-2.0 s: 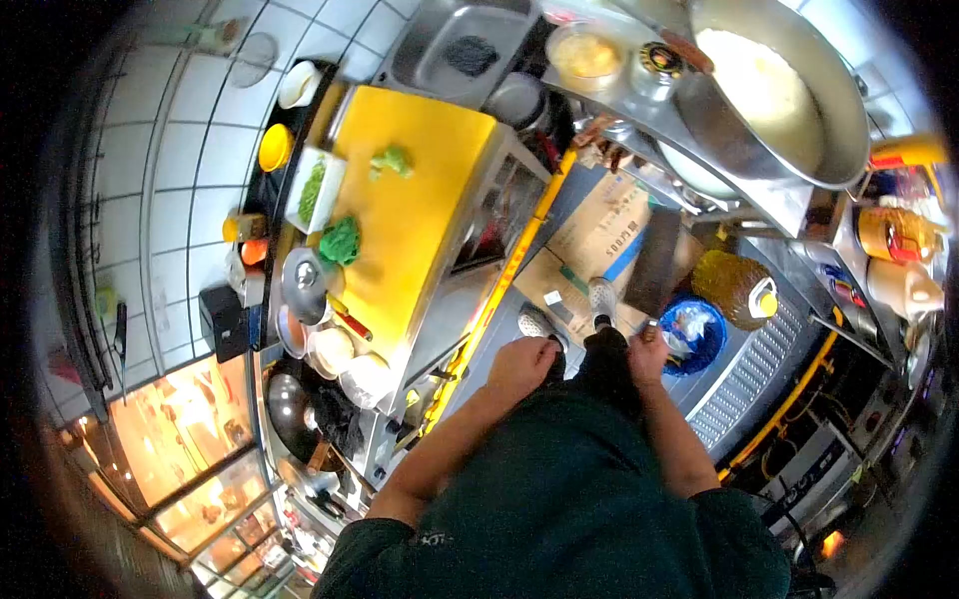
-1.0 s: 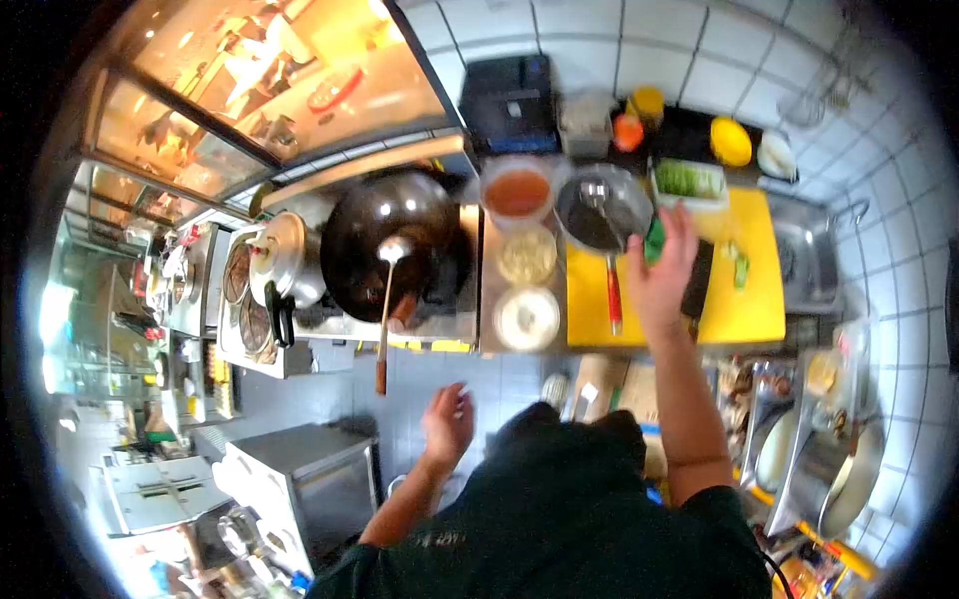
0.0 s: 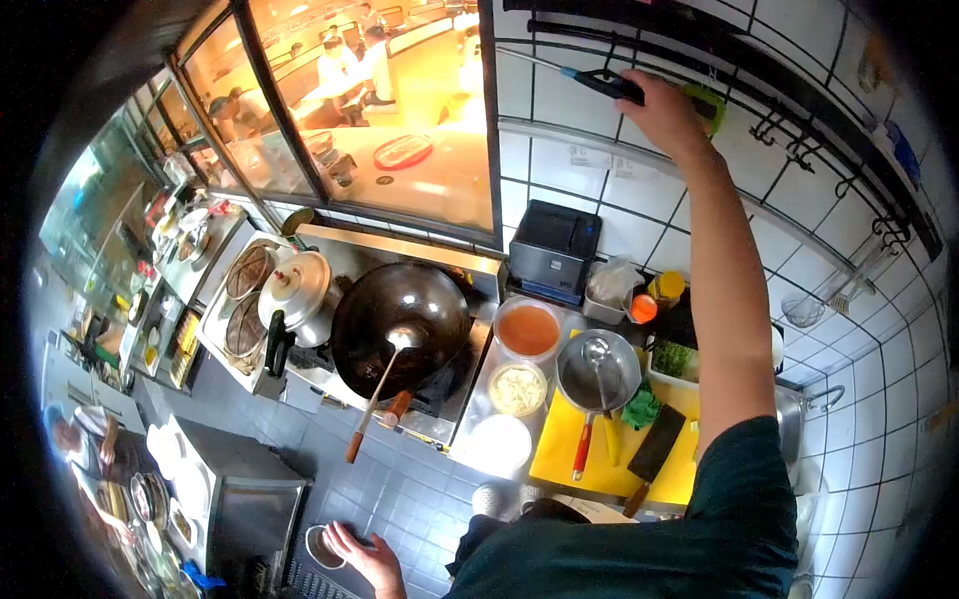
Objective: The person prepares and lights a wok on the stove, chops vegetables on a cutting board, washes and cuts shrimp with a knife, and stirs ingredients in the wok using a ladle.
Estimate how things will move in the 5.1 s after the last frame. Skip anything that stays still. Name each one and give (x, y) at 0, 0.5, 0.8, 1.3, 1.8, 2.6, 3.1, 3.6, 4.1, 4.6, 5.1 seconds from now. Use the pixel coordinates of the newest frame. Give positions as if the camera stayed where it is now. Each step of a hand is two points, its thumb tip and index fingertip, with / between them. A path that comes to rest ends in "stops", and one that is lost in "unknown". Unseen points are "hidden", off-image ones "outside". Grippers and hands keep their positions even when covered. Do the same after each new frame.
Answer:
black and blue long-necked lighter: (590, 79) (473, 375) (431, 482) (391, 433) (391, 422) (393, 469) (402, 483) (416, 489) (408, 490) (413, 491) (426, 495)
left hand: (371, 538)/(333, 522) (378, 512)/(345, 499) (396, 463)/(377, 451) (396, 426)/(394, 427) (391, 423)/(398, 427) (397, 423)/(402, 427) (398, 422)/(403, 426) (395, 423)/(401, 425) (389, 423)/(396, 428) (390, 423)/(398, 427) (388, 433)/(382, 429)
right hand: (620, 100)/(627, 77) (491, 413)/(489, 408) (441, 489)/(436, 498) (402, 440)/(399, 449) (404, 419)/(400, 427) (404, 473)/(409, 472) (410, 499)/(418, 490) (423, 510)/(432, 496) (416, 510)/(423, 498) (419, 512)/(428, 500) (434, 518)/(440, 501)

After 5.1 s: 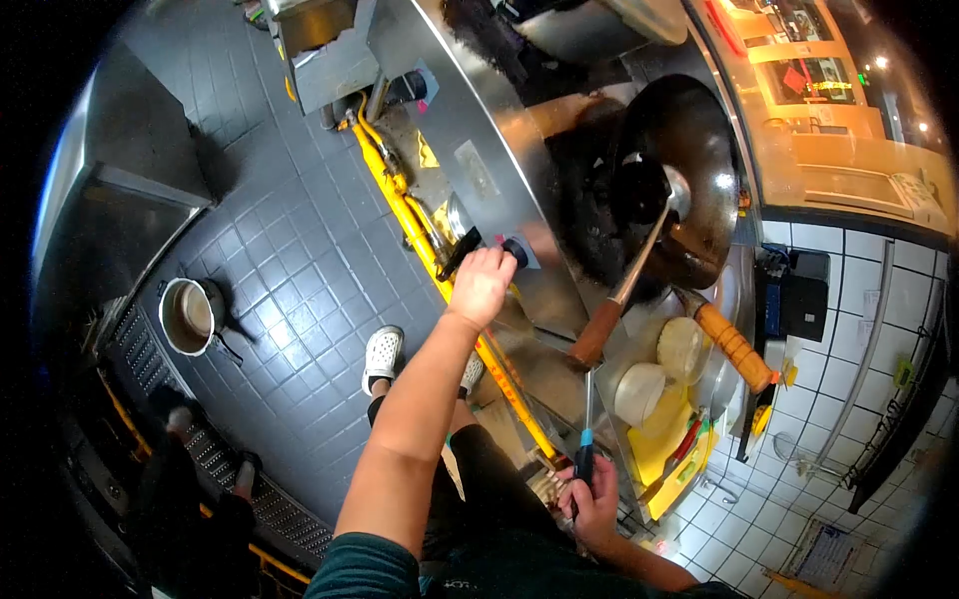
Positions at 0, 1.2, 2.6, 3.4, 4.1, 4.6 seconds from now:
black and blue long-necked lighter: (586, 445) (567, 437) (849, 423) hidden hidden (906, 333)
black stove knob: (512, 253) (507, 254) hidden (521, 283) (521, 283) hidden
left hand: (508, 269)/(509, 260) (504, 253)/(505, 269) (413, 369)/(398, 356) (425, 531)/(406, 525) (363, 505)/(345, 497) (309, 475)/(293, 466)
right hand: (576, 481)/(589, 454) (555, 473)/(570, 443) (836, 456)/(851, 451) (909, 345)/(914, 346) (885, 412)/(895, 409) (864, 502)/(882, 503)

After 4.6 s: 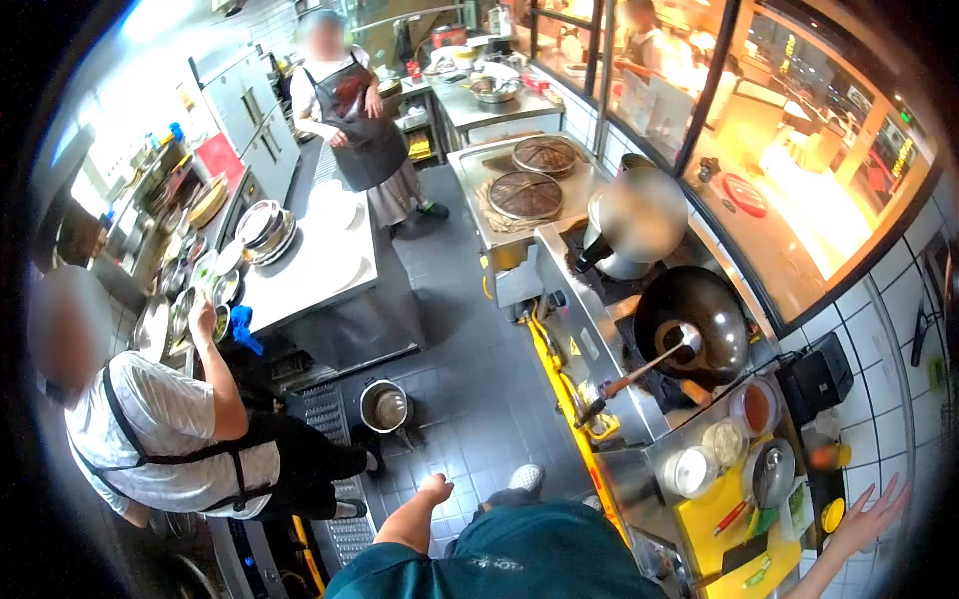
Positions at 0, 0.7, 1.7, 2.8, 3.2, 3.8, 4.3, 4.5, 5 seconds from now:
left hand: (453, 485)/(443, 482) (468, 472)/(458, 467) (529, 470)/(531, 463) (716, 582)/(728, 571) (716, 572)/(727, 563) (716, 569)/(726, 561) (716, 572)/(728, 566) (719, 575)/(730, 568) (676, 583)/(705, 566)
right hand: (884, 486)/(902, 471) (862, 524)/(883, 512) outside outside outside (689, 580)/(685, 582) (686, 584)/(683, 587) (675, 595)/(672, 597) outside

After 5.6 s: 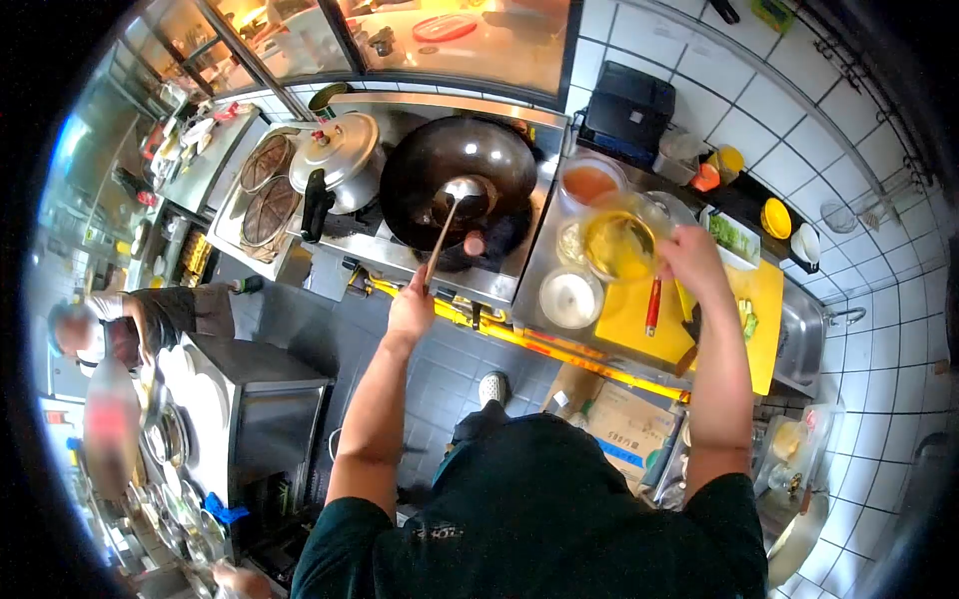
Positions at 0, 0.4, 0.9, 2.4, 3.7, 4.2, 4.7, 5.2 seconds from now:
cleaver with wooden handle: (694, 326) (694, 326) (694, 326) (694, 326) (694, 326) (694, 326) (710, 310) (701, 326)
long metal ladle with wooden handle: (442, 240) (393, 245) (382, 251) (425, 240) hidden (456, 234) stops
clear oil cup: (620, 244) (506, 154) (456, 130) (471, 83) hidden hidden hidden hidden
left hand: (430, 298)/(420, 269) (388, 317)/(377, 289) (374, 337)/(362, 304) (396, 314)/(396, 283) (537, 446)/(543, 412) (672, 402)/(684, 372) (706, 356)/(713, 324) (695, 363)/(696, 345)
right hand: (662, 240)/(663, 254) (527, 145)/(539, 146) (475, 130)/(484, 123) (496, 89)/(498, 105) (702, 390)/(700, 392) (663, 415)/(661, 416) (749, 337)/(758, 335) (729, 324)/(733, 310)

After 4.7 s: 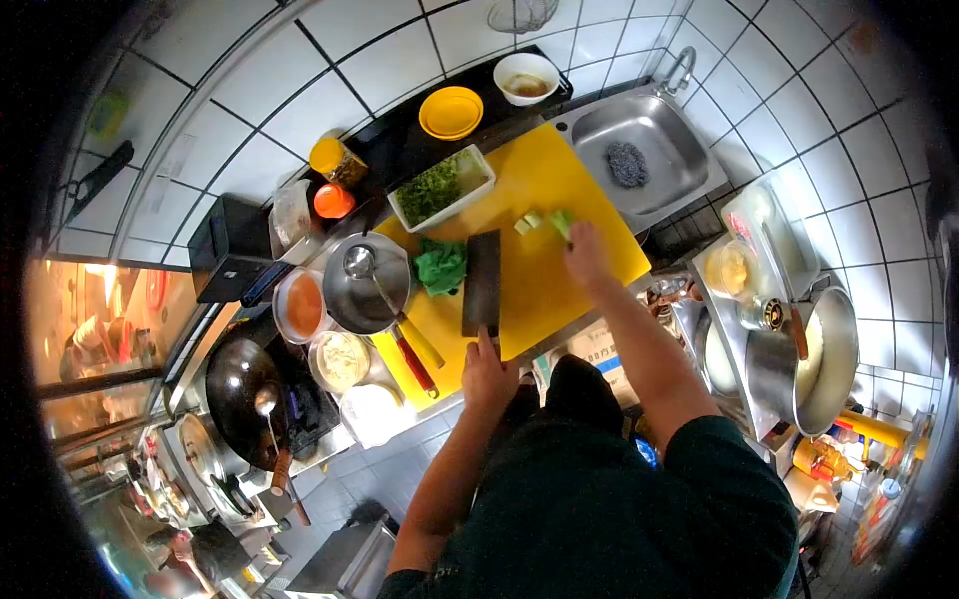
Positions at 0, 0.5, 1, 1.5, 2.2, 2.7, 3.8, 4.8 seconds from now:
cleaver with wooden handle: (481, 288) (490, 309) (504, 285) (514, 262) (518, 264) (515, 253) (548, 252) (527, 283)
short green vegetable stalk piece: (527, 223) (518, 254) (518, 278) (513, 278) stops
long green vegetable stalk piece: (563, 225) (563, 225) (563, 225) (563, 225) (563, 225) (576, 215) (553, 250) (499, 109)
left hand: (506, 356)/(479, 322) (498, 377)/(485, 356) (513, 358)/(498, 316) (523, 336)/(514, 289) (530, 345)/(517, 296) (527, 331)/(516, 285) (555, 334)/(542, 283) (533, 349)/(521, 314)
right hand: (563, 245)/(574, 229) (520, 270)/(511, 251) (530, 289)/(521, 274) (534, 284)/(526, 277) (531, 281)/(521, 271) (576, 227)/(578, 211) (567, 260)/(558, 255) (506, 139)/(504, 129)

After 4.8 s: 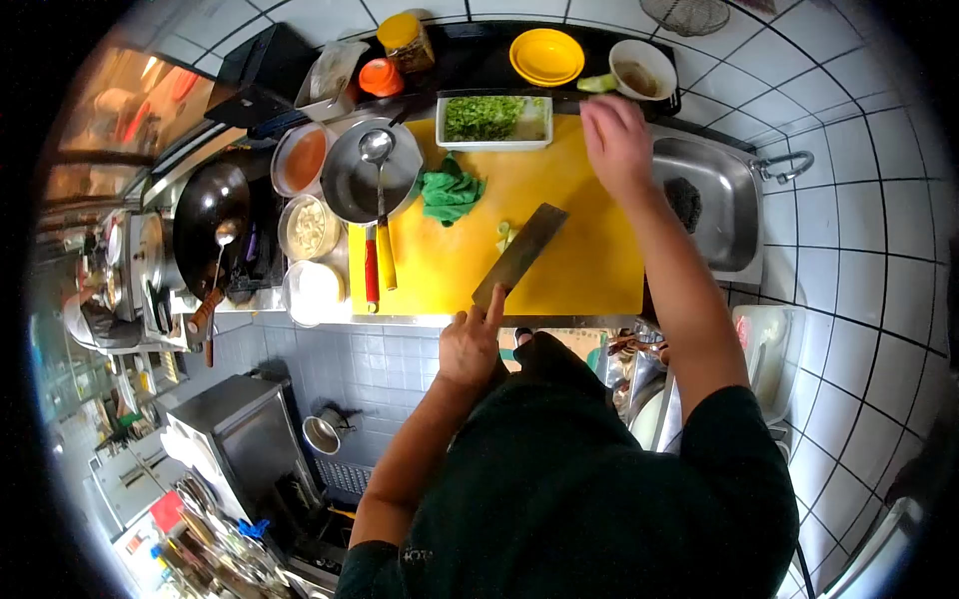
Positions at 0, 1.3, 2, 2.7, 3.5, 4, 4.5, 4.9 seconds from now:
cleaver with wooden handle: (518, 259) (248, 291) (220, 308) (550, 215) hidden hidden hidden hidden
long green vegetable stalk piece: (596, 84) hidden (297, 156) hidden hidden hidden hidden hidden
left hand: (487, 325)/(494, 286) (285, 345)/(283, 343) (257, 380)/(215, 336) (376, 404)/(371, 392) (394, 516)/(397, 513) (360, 512)/(366, 509) (325, 518)/(331, 515) (310, 528)/(316, 527)
right hand: (584, 115)/(589, 105) (208, 275)/(195, 249) (261, 245)/(265, 208) (560, 198)/(601, 188) (208, 534)/(185, 533) (254, 451)/(246, 441) (239, 445)/(236, 436) (239, 455)/(238, 445)

